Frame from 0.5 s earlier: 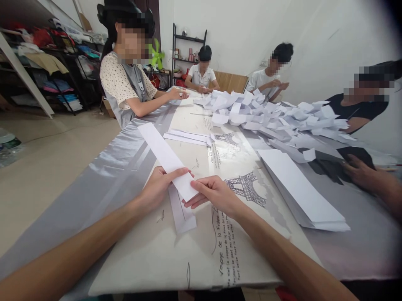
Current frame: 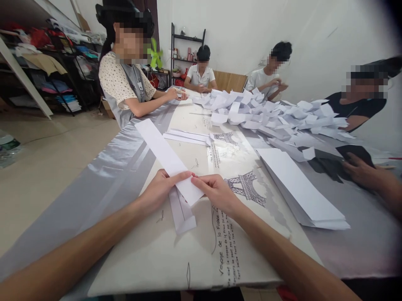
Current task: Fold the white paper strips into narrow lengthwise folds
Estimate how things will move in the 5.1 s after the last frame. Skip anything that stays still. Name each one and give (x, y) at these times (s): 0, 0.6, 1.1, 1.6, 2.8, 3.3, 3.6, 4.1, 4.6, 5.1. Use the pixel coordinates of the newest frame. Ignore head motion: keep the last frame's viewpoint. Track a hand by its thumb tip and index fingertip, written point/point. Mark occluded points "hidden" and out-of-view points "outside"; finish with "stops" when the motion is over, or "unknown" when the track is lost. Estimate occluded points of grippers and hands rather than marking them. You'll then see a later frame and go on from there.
white paper strip: (170, 161) (167, 168) (175, 178) (179, 174) (173, 162) (161, 157) (143, 150) (176, 170) (176, 187) (182, 187)
left hand: (191, 174)/(193, 177) (164, 147)/(163, 150) (149, 141)/(147, 141) (154, 144)/(152, 143) (183, 161)/(187, 165) (174, 154)/(175, 159) (155, 145)/(153, 146) (189, 169)/(190, 175) (159, 147)/(158, 151) (184, 164)/(186, 169)
right hand: (191, 178)/(194, 197) (193, 184)/(202, 201) (193, 183)/(196, 198) (197, 181)/(197, 195) (195, 178)/(203, 193) (190, 179)/(192, 194) (195, 179)/(198, 194) (187, 185)/(204, 197) (186, 192)/(207, 200) (186, 184)/(198, 196)

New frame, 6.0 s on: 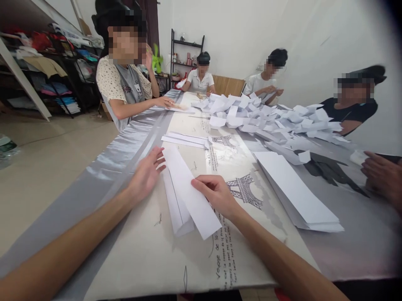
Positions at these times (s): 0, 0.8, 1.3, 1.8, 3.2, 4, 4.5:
white paper strip: (190, 189) (172, 175) (163, 171) (170, 166) (212, 210) (215, 208) (215, 208)
left hand: (156, 145)/(164, 150) (179, 166)/(181, 171) (155, 149)/(155, 152) unknown
right hand: (192, 181)/(199, 196) (188, 184)/(197, 198) (191, 185)/(204, 197) (202, 170)/(202, 181) (196, 189)/(198, 161) (198, 186)/(195, 179) (201, 186)/(191, 174)

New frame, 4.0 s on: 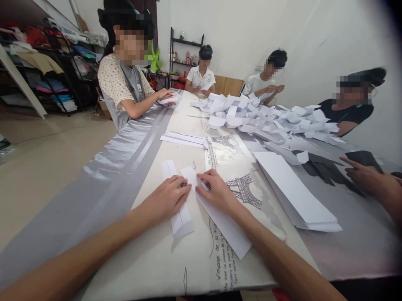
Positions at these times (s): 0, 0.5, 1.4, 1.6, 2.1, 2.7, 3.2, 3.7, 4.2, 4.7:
white paper strip: (214, 209) (214, 209) (214, 211) (215, 212) (215, 213) (217, 216) (217, 216) (212, 216) (207, 219) (205, 218)
left hand: (189, 193)/(193, 194) (187, 193)/(193, 191) (187, 193)/(193, 192) (187, 193)/(193, 193) (187, 193)/(192, 194) (183, 185)/(190, 182) (184, 190)/(190, 177) (185, 190)/(190, 177) (185, 190)/(187, 181) (186, 192)/(190, 184)
right hand: (198, 187)/(194, 179) (200, 187)/(190, 174) (205, 185)/(195, 179) (205, 185)/(196, 182) (191, 197)/(184, 182) (187, 203)/(184, 180) (188, 203)/(183, 180) (198, 185)/(185, 179) (194, 189)/(184, 179) (192, 187)/(183, 177)

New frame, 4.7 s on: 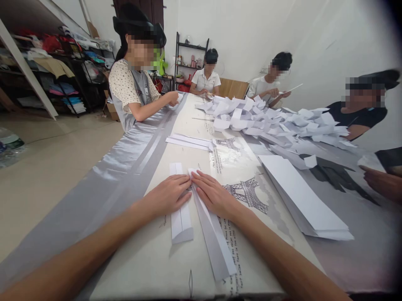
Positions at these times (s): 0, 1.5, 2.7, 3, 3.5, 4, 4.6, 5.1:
white paper strip: (210, 221) (210, 221) (208, 221) (208, 220) (198, 208) (198, 208) (199, 208) (198, 204)
left hand: (192, 193)/(195, 186) (191, 182)/(194, 179) (184, 180)/(187, 179) (185, 182)/(187, 179) (184, 182)/(180, 176) (185, 184)/(179, 174) (190, 189)/(184, 172) (190, 190)/(184, 172)
right hand: (198, 189)/(189, 178) (197, 188)/(188, 177) (198, 200)/(185, 188) (197, 200)/(185, 188) (198, 213)/(188, 198) (202, 216)/(188, 200) (205, 217)/(190, 200) (212, 254)/(198, 224)

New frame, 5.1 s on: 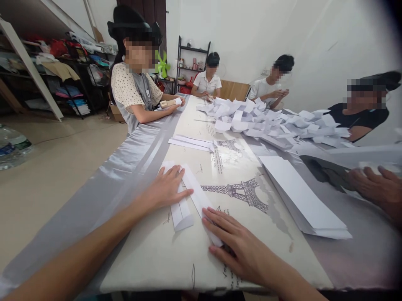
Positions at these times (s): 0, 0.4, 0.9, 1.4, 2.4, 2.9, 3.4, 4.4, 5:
white paper strip: (200, 202) (202, 203) (203, 205) (204, 208) (210, 204) (207, 200) (212, 191) (221, 205) (217, 205)
left hand: (193, 189)/(186, 172) (193, 190)/(187, 171) (192, 190)/(188, 172) (192, 189)/(188, 172) (192, 181)/(184, 177) (192, 184)/(186, 187) (186, 173)/(189, 160) (193, 183)/(198, 178) (195, 190)/(199, 184)
right hand: (213, 249)/(200, 221) (222, 272)/(208, 232) (219, 233)/(203, 222) (200, 189)/(187, 189) (205, 199)/(208, 194) (206, 198)/(213, 195) (214, 191)/(216, 194) (219, 185)/(206, 185) (207, 184)/(201, 177)

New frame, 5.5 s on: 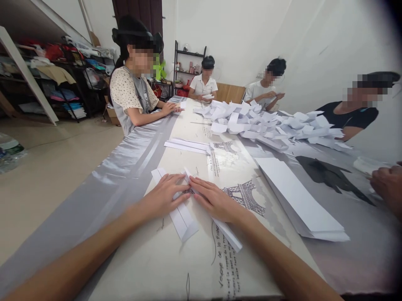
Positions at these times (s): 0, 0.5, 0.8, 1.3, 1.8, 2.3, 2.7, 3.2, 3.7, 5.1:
left hand: (189, 196)/(193, 188) (187, 196)/(192, 188) (185, 193)/(191, 186) (184, 193)/(191, 186) (186, 189)/(189, 178) (186, 187)/(191, 179) (188, 188)/(193, 180) (188, 188)/(192, 178) (198, 191)/(193, 181) (206, 198)/(193, 180)
right hand: (195, 197)/(187, 180) (197, 197)/(184, 180) (198, 198)/(187, 178) (199, 198)/(186, 179) (198, 199)/(186, 181) (198, 200)/(187, 181) (209, 211)/(195, 196) (212, 216)/(200, 198) (211, 217)/(200, 197) (225, 249)/(216, 219)

